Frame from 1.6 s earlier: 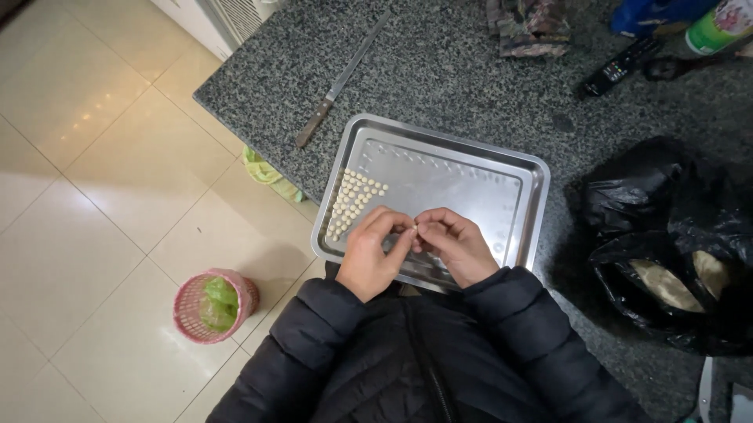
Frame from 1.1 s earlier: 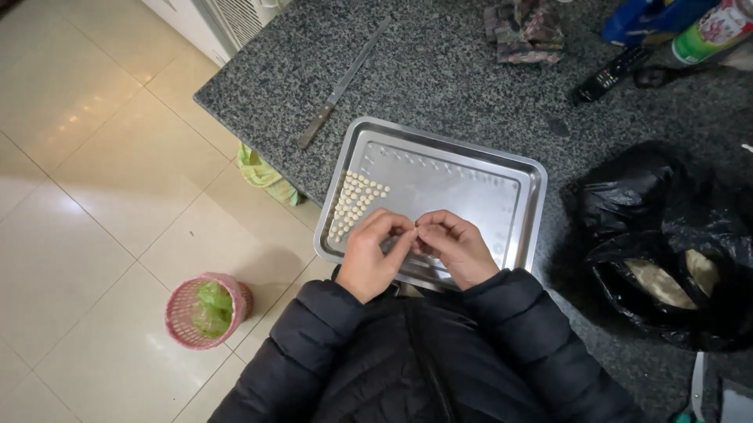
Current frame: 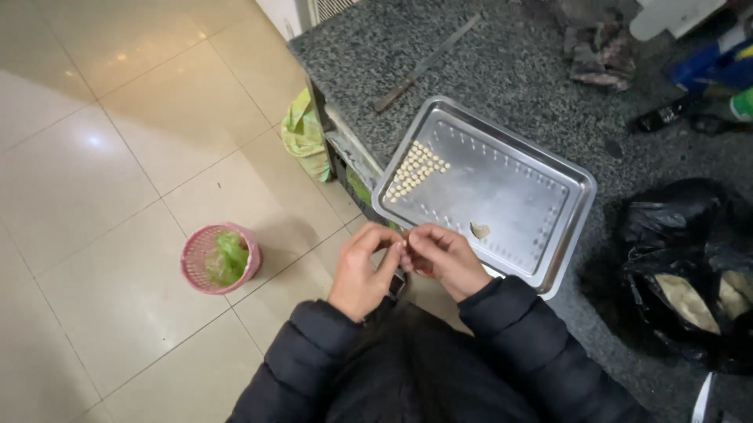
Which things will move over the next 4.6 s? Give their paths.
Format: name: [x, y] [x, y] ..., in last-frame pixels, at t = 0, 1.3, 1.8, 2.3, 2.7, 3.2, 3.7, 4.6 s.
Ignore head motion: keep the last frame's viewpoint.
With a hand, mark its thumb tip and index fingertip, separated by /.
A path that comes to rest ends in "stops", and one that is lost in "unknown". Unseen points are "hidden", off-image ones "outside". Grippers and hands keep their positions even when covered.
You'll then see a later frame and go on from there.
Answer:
small dough ball: [404, 243] [415, 198] [420, 193] [427, 191] [434, 191] [445, 198] [447, 199] [440, 169]
left hand: [400, 243]/[402, 241] [413, 197]/[414, 193] [419, 192]/[420, 188] [427, 189]/[427, 187] [433, 192]/[435, 186] [445, 198]/[449, 195] [448, 196]/[450, 190] [435, 171]/[435, 170]
right hand: [410, 242]/[405, 242] [418, 205]/[413, 202] [422, 190]/[415, 188] [427, 186]/[422, 186] [435, 189]/[429, 187] [447, 198]/[440, 192] [449, 201]/[443, 194] [476, 213]/[478, 209]

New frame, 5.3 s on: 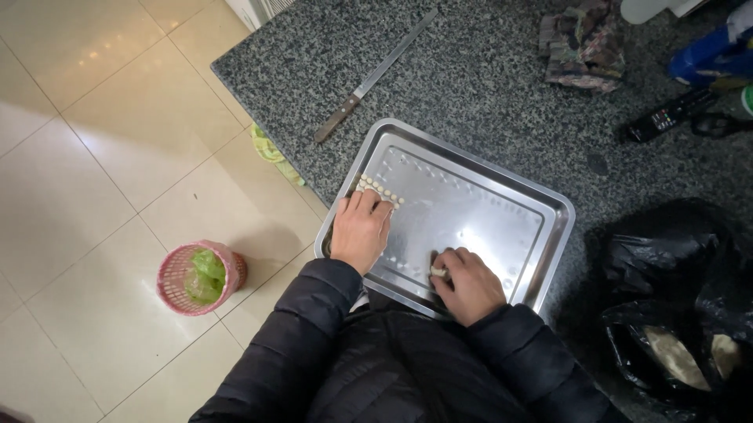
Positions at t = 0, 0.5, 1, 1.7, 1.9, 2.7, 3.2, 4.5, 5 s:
lump of pale dough: [438, 271] [424, 240] [416, 252] [407, 255] [404, 259] [417, 255] [393, 279] hidden hidden
small dough ball: hidden hidden hidden hidden hidden [369, 238] [357, 253] [366, 263] [368, 260]
left hand: [387, 211]/[387, 210] [413, 240]/[415, 228] [384, 237]/[385, 235] [395, 261]/[400, 247] [396, 261]/[401, 255] [366, 244]/[373, 233] [348, 264]/[351, 252] [356, 267]/[366, 261] [358, 265]/[363, 262]
right hand: [434, 278]/[439, 268] [425, 247]/[426, 224] [413, 255]/[411, 246] [409, 260]/[409, 236] [402, 263]/[403, 238] [411, 263]/[416, 247] [367, 256]/[365, 245] [372, 260]/[370, 251] [377, 255]/[374, 251]

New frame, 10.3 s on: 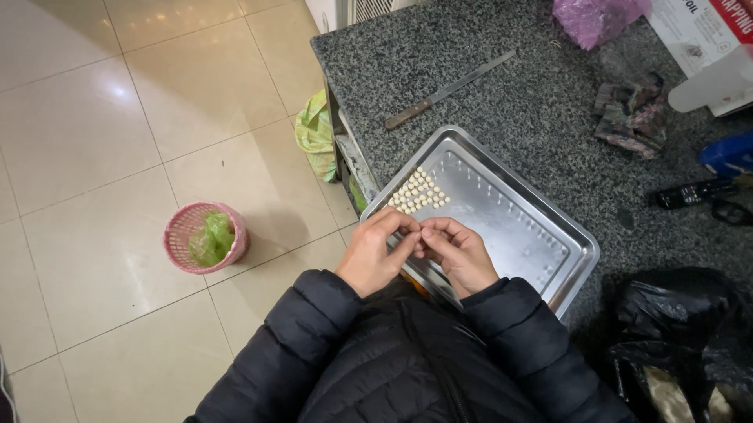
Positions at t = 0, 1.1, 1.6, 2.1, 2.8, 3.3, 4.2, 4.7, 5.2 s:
small dough ball: [421, 233] [420, 231] hidden hidden [343, 224] [383, 218] [416, 229] stops
left hand: [417, 236]/[418, 233] [416, 238]/[417, 235] [347, 239]/[349, 232] [261, 263]/[260, 255] [333, 230]/[328, 225] [377, 221]/[378, 218] [414, 234]/[417, 229] stops
right hand: [423, 231]/[418, 229] [426, 233]/[423, 222] [376, 223]/[372, 217] [292, 230]/[288, 227] [352, 218]/[346, 208] [387, 221]/[384, 214] [418, 234]/[415, 227] [420, 232]/[415, 228] [424, 231]/[419, 225]

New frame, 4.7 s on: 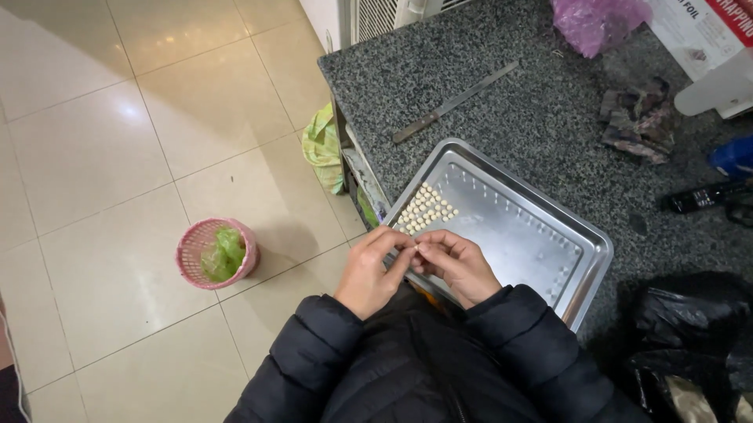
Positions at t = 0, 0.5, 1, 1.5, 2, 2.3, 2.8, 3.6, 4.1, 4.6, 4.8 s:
small dough ball: [416, 247] [418, 245] [419, 244] [417, 246] [417, 248] [420, 247] [419, 248] [422, 244] [440, 220] hidden hidden
left hand: [411, 248]/[415, 246] [412, 245]/[415, 244] [415, 248]/[416, 247] [413, 247]/[415, 245] [413, 249]/[419, 243] [412, 248]/[415, 245] [418, 255]/[420, 245] [420, 247]/[419, 242] [436, 224]/[435, 221] stops
right hand: [418, 247]/[413, 243] [423, 246]/[417, 240] [424, 244]/[414, 243] [422, 246]/[414, 241] [420, 249]/[415, 240] [422, 247]/[416, 238] [423, 248]/[416, 240] [437, 248]/[432, 243] [461, 263]/[465, 247] [460, 261]/[463, 251] [461, 255]/[464, 249]

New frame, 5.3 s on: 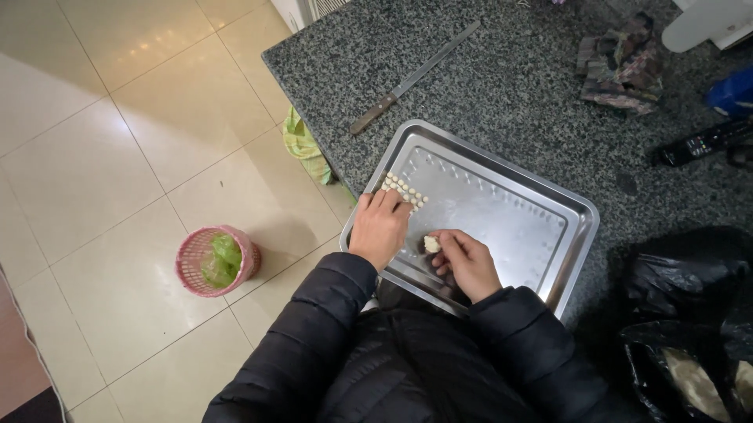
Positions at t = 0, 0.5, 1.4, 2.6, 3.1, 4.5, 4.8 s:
lump of pale dough: [432, 243] [432, 238] [417, 240] [415, 247] [425, 259] hidden hidden
small dough ball: hidden hidden hidden hidden [392, 232] [404, 237] [407, 238]
left hand: [407, 211]/[407, 211] [419, 232]/[420, 222] [408, 241]/[397, 240] [406, 246]/[405, 246] [392, 236]/[392, 226] [400, 241]/[408, 230] [404, 240]/[408, 234]
right hand: [445, 236]/[432, 237] [435, 239]/[430, 231] [415, 247]/[413, 240] [411, 252]/[410, 246] [421, 260]/[422, 252] [409, 239]/[406, 234] [413, 236]/[405, 237]

